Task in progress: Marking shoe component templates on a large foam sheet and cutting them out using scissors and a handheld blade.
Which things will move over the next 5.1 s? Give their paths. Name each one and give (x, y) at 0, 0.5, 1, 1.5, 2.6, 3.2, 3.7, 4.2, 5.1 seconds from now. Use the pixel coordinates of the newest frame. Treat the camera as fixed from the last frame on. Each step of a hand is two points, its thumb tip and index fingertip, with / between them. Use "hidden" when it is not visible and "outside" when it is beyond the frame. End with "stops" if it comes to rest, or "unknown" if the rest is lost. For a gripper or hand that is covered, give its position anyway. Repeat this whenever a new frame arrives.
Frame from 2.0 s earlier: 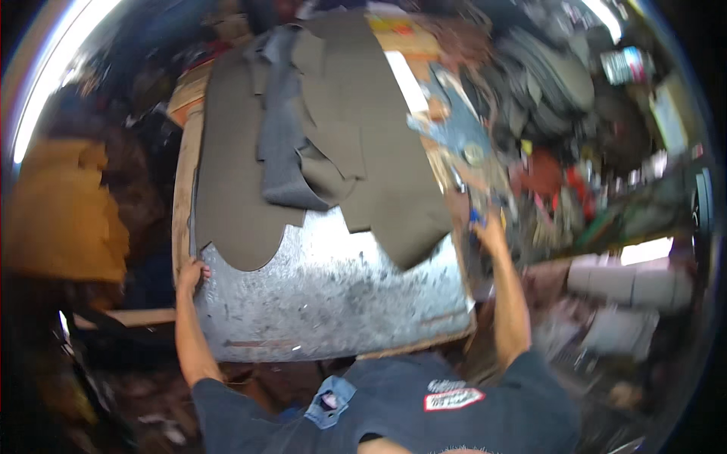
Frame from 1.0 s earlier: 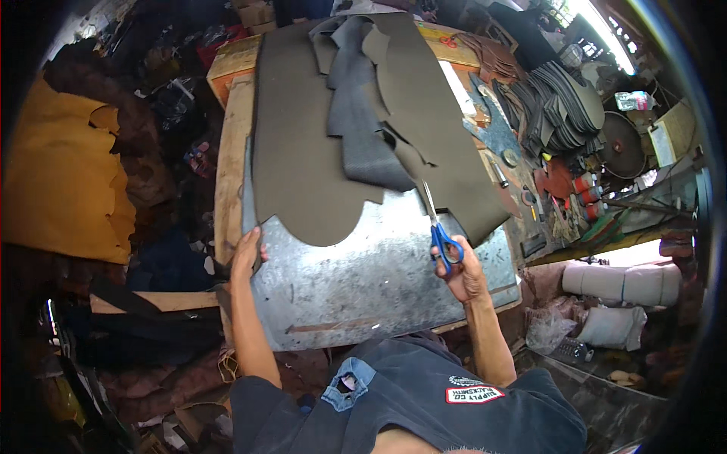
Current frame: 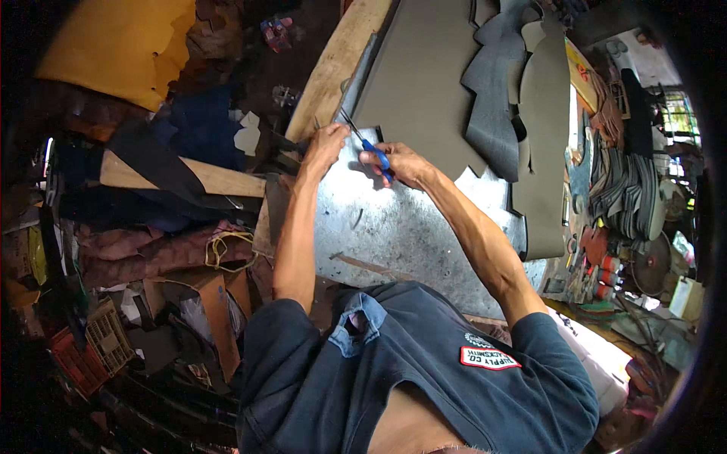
blue-handled scissors: (368, 148) (379, 170) (376, 166) (370, 163) (370, 162) (573, 193) (483, 177) (374, 168) (376, 168)
long foam offcut strips: (290, 159) (300, 162) (294, 162) (293, 162) (326, 126) (329, 130) (311, 146) (293, 163) (299, 166)
left hand: (347, 129)/(349, 139) (359, 140)/(360, 144) (356, 135)/(358, 142) (354, 139)/(356, 146) (333, 128)/(327, 136) (339, 128)/(336, 133) (352, 133)/(353, 140) (349, 138)/(351, 142) (355, 142)/(359, 142)
right hand: (363, 158)/(368, 166) (370, 180)/(378, 186) (365, 175)/(379, 182) (360, 176)/(376, 183) (344, 170)/(360, 176) (570, 175)/(563, 180) (469, 182)/(470, 190) (361, 176)/(376, 188) (362, 178)/(380, 184)

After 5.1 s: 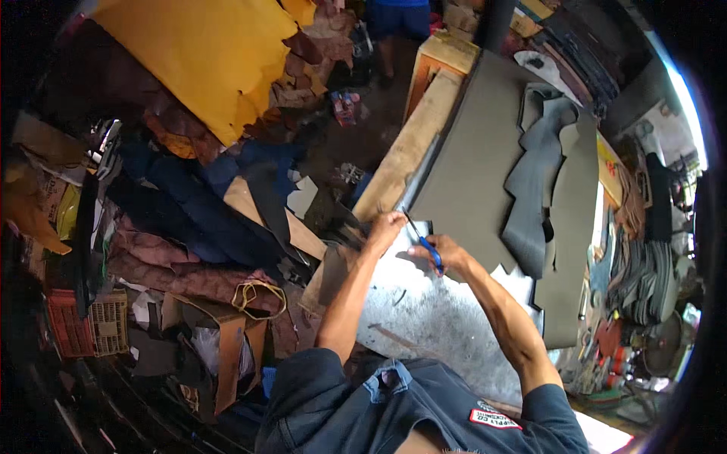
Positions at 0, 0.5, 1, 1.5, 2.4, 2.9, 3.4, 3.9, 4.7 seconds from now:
blue-handled scissors: (424, 243) (421, 236) (414, 245) (424, 243) (486, 297) (496, 311) (505, 315) stops
long foam offcut strips: (352, 229) (349, 224) (339, 235) (354, 225) (372, 252) (350, 243) (341, 238) (343, 243) (425, 310)
left hand: (406, 218)/(408, 219) (404, 209)/(405, 210) (408, 215)/(407, 215) (405, 212)/(405, 212) (472, 283)/(474, 278) (350, 264)/(327, 249) (338, 261)/(321, 240) (342, 259)/(340, 248) (463, 349)/(470, 340)
right hand: (410, 250)/(424, 258) (408, 243)/(422, 251) (417, 253)/(423, 259) (409, 253)/(426, 258) (477, 311)/(493, 295) (493, 323)/(508, 305) (388, 319)/(394, 300) (372, 288)/(381, 267) (466, 296)/(418, 300)

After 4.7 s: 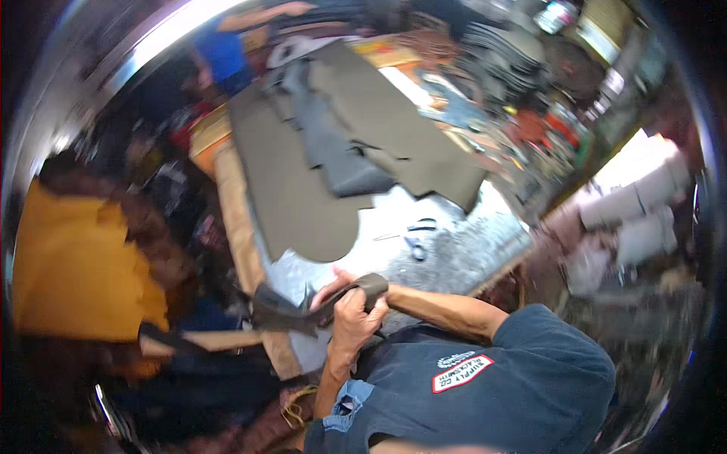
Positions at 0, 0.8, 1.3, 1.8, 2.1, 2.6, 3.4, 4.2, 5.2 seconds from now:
long foam offcut strips: (324, 304) (433, 255) (466, 259) (460, 234) (409, 219) (441, 237) (412, 209) (474, 261) (565, 232)
left hand: (383, 296)/(379, 286) (458, 265)/(460, 249) (498, 272)/(484, 255) (483, 210)/(474, 169) (302, 116)/(297, 117) (464, 229)/(491, 201) (401, 177)/(418, 161) (478, 264)/(479, 253) (469, 293)/(488, 266)
right hand: (340, 266)/(321, 302) (518, 214)/(482, 235) (532, 211)/(510, 227) (486, 298)/(463, 313) (495, 300)/(482, 284) (390, 306)/(388, 301) (431, 305)/(414, 306) (487, 209)/(476, 221) (568, 256)/(572, 252)

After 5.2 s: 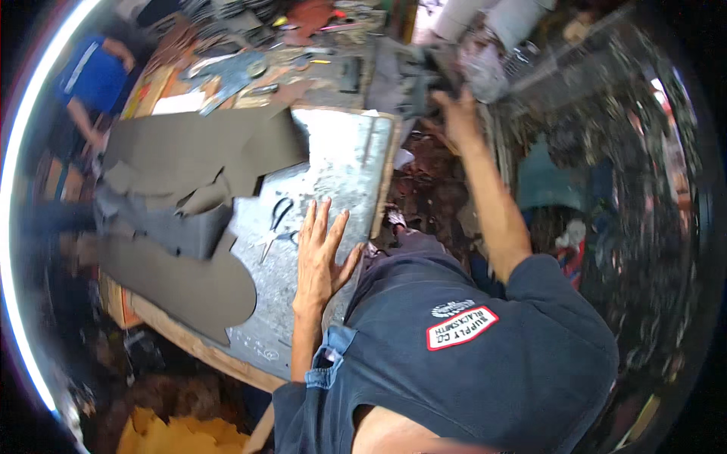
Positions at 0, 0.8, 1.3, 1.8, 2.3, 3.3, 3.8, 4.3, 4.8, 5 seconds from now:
large olive-grey foam sheet: (182, 210) (182, 210) (178, 208) (174, 215) (187, 217) (211, 263) (174, 220) (181, 230) (202, 249) (199, 228)
left hand: (356, 247)/(345, 212) (247, 299)/(229, 311) (225, 320)/(225, 338) (234, 312)/(235, 322) (239, 313)/(232, 333) (284, 399)/(274, 407) (169, 278)/(159, 290) (251, 287)/(234, 272) (249, 330)/(251, 312) (185, 280)/(178, 271)
right hand: (433, 102)/(436, 92) (455, 122)/(450, 122) (288, 121)/(297, 102) (292, 123)/(286, 118) (318, 124)/(311, 120) (388, 72)/(364, 64) (202, 163)/(179, 136) (268, 175)/(249, 186) (283, 158)/(269, 176) (199, 157)/(184, 149)

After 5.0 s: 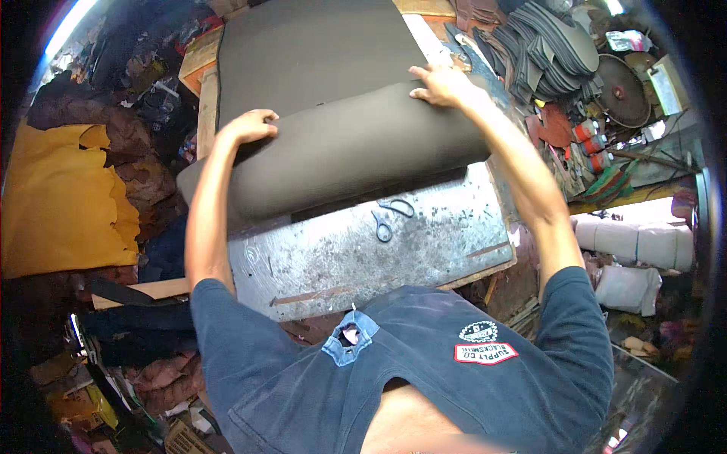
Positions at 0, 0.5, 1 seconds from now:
large olive-grey foam sheet: (329, 119) (337, 101) (336, 105)
left hand: (278, 134)/(279, 119) (333, 122)/(326, 107) (350, 135)/(339, 117)
right hand: (414, 100)/(411, 77) (388, 166)/(392, 139) (371, 183)/(362, 170)

